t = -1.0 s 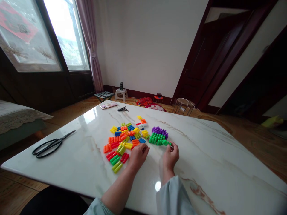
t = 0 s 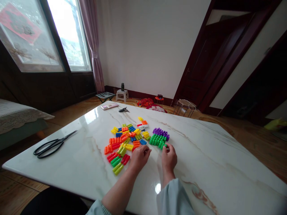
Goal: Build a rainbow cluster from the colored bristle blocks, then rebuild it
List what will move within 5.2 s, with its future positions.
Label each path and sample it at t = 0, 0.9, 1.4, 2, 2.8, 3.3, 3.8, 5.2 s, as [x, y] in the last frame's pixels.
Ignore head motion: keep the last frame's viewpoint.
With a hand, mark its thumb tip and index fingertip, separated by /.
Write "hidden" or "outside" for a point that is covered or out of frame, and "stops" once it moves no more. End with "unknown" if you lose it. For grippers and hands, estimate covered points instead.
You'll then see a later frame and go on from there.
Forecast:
green bristle block: [130, 126] [130, 126] [130, 126] [130, 126] [131, 126] [131, 126] [139, 139] [141, 146]
left hand: [150, 150]/[149, 153] [150, 150]/[150, 153] [149, 150]/[149, 154] [142, 141]/[145, 138] [129, 131]/[130, 128] [131, 133]/[131, 129] [141, 137]/[141, 135] [139, 150]/[143, 145]
right hand: [166, 146]/[166, 144] [172, 147]/[174, 142] [152, 148]/[151, 149] [150, 147]/[150, 148] [150, 148]/[150, 148] [150, 148]/[150, 148] [151, 148]/[150, 148] [147, 148]/[145, 141]

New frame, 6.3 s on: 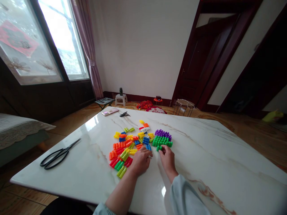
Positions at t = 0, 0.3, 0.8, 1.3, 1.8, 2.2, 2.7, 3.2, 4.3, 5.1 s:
lime bristle block: [131, 130] [131, 130] [131, 130] [131, 130] [131, 130] [131, 130] [131, 130] [137, 129] [149, 153] [150, 152]
left hand: [147, 159]/[154, 159] [147, 158]/[154, 158] [147, 158]/[153, 158] [147, 158]/[153, 158] [147, 157]/[154, 158] [148, 158]/[153, 159] [131, 131]/[132, 127] [135, 131]/[135, 128] [148, 153]/[151, 154] [123, 145]/[126, 135]
right hand: [161, 149]/[161, 147] [161, 151]/[160, 153] [162, 151]/[160, 149] [159, 152]/[157, 149] [155, 153]/[153, 153] [154, 155]/[152, 155] [154, 155]/[151, 153] [153, 155]/[151, 154] [151, 154]/[150, 153] [153, 154]/[150, 148]

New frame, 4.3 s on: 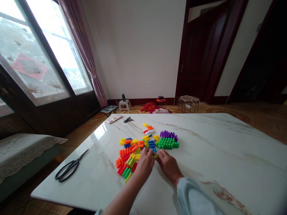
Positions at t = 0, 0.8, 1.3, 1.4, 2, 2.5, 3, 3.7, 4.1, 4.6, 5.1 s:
green bristle block: [126, 172] [126, 172] [126, 172] [126, 172] [126, 172] [126, 172] [126, 172] [135, 170] [140, 168] [144, 145] [157, 154]
lime bristle block: [129, 178] [129, 178] [129, 178] [129, 178] [129, 178] [129, 178] [129, 178] [135, 175] hidden hidden hidden
orange bristle block: [128, 150] [128, 149] [129, 140] [139, 144] [155, 155] [158, 153] [157, 155] [155, 165] [155, 167] [150, 163] [150, 163]
left hand: [154, 157]/[156, 157] [128, 151]/[130, 141] [131, 140]/[132, 138] [140, 143]/[138, 141] [156, 159]/[153, 154] [162, 173]/[166, 178] [152, 168]/[158, 166] [134, 180]/[139, 172] [142, 180]/[149, 175] [147, 146]/[145, 143] [155, 159]/[159, 150]
right hand: [157, 157]/[156, 157] [160, 157]/[156, 151] [158, 157]/[155, 151] [157, 158]/[156, 150] [159, 156]/[157, 155] [161, 154]/[160, 153] [161, 154]/[159, 151] [159, 158]/[157, 154] [156, 161]/[158, 161] [155, 162]/[155, 159] [160, 156]/[158, 153]

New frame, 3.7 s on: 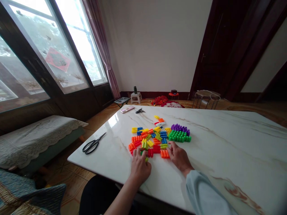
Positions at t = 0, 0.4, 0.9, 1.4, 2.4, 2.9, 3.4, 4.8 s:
green bristle block: [146, 155] [151, 154] [155, 134] [167, 144] [178, 142] stops
orange bristle block: [165, 153] [165, 155] [160, 151] stops
left hand: [145, 163]/[149, 157] [152, 164]/[159, 161] [158, 135]/[156, 133] [165, 148]/[169, 141] [171, 151]/[174, 154] [171, 151]/[174, 154] [149, 149]/[153, 141] [133, 143]/[134, 143]
right hand: [169, 147]/[168, 144] [166, 150]/[168, 150] [166, 151]/[165, 149] [170, 146]/[168, 144] [181, 145]/[179, 148] [179, 146]/[176, 144] [175, 146]/[176, 150] [175, 146]/[177, 150]

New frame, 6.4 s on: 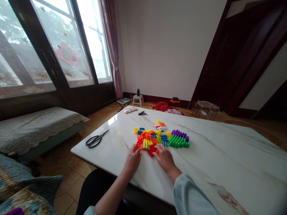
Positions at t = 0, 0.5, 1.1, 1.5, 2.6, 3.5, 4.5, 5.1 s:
orange bristle block: [157, 153] [159, 152] [161, 150] [160, 154] [165, 153] [169, 146] [175, 148] [173, 146]
orange bristle block: hidden hidden hidden [147, 136] hidden [163, 155] [165, 153] [168, 151]
orange bristle block: hidden hidden hidden hidden hidden [158, 155] [161, 156] [162, 160]
left hand: [139, 154]/[142, 150] [135, 159]/[143, 158] [159, 155]/[162, 156] [148, 137]/[148, 130] unknown
right hand: [155, 152]/[154, 148] [154, 158]/[147, 152] [162, 155]/[160, 152] [160, 156]/[160, 154] [165, 153]/[163, 153] [171, 148]/[171, 149] [178, 149]/[177, 148] [170, 154]/[169, 147]

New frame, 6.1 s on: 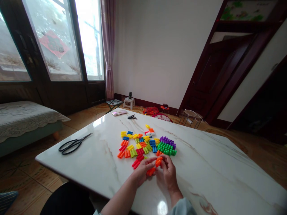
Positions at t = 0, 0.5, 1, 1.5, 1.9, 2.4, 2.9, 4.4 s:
orange bristle block: [159, 161] [172, 156] [167, 156] stops
orange bristle block: [151, 171] [150, 170] [148, 167] [151, 164] [155, 160] [157, 160] [159, 160] [173, 158]
left hand: [156, 163]/[158, 158] [155, 162]/[156, 157] [151, 157]/[153, 153] [152, 157]/[155, 153] [155, 160]/[156, 156] [156, 164]/[155, 162] [156, 166]/[156, 163] [154, 164]/[155, 164]
right hand: [162, 160]/[162, 156] [175, 159]/[175, 156] [170, 158]/[170, 155] [152, 166]/[149, 161] [156, 163]/[154, 160] [157, 162]/[157, 155] [158, 162]/[159, 156] [176, 161]/[176, 156]

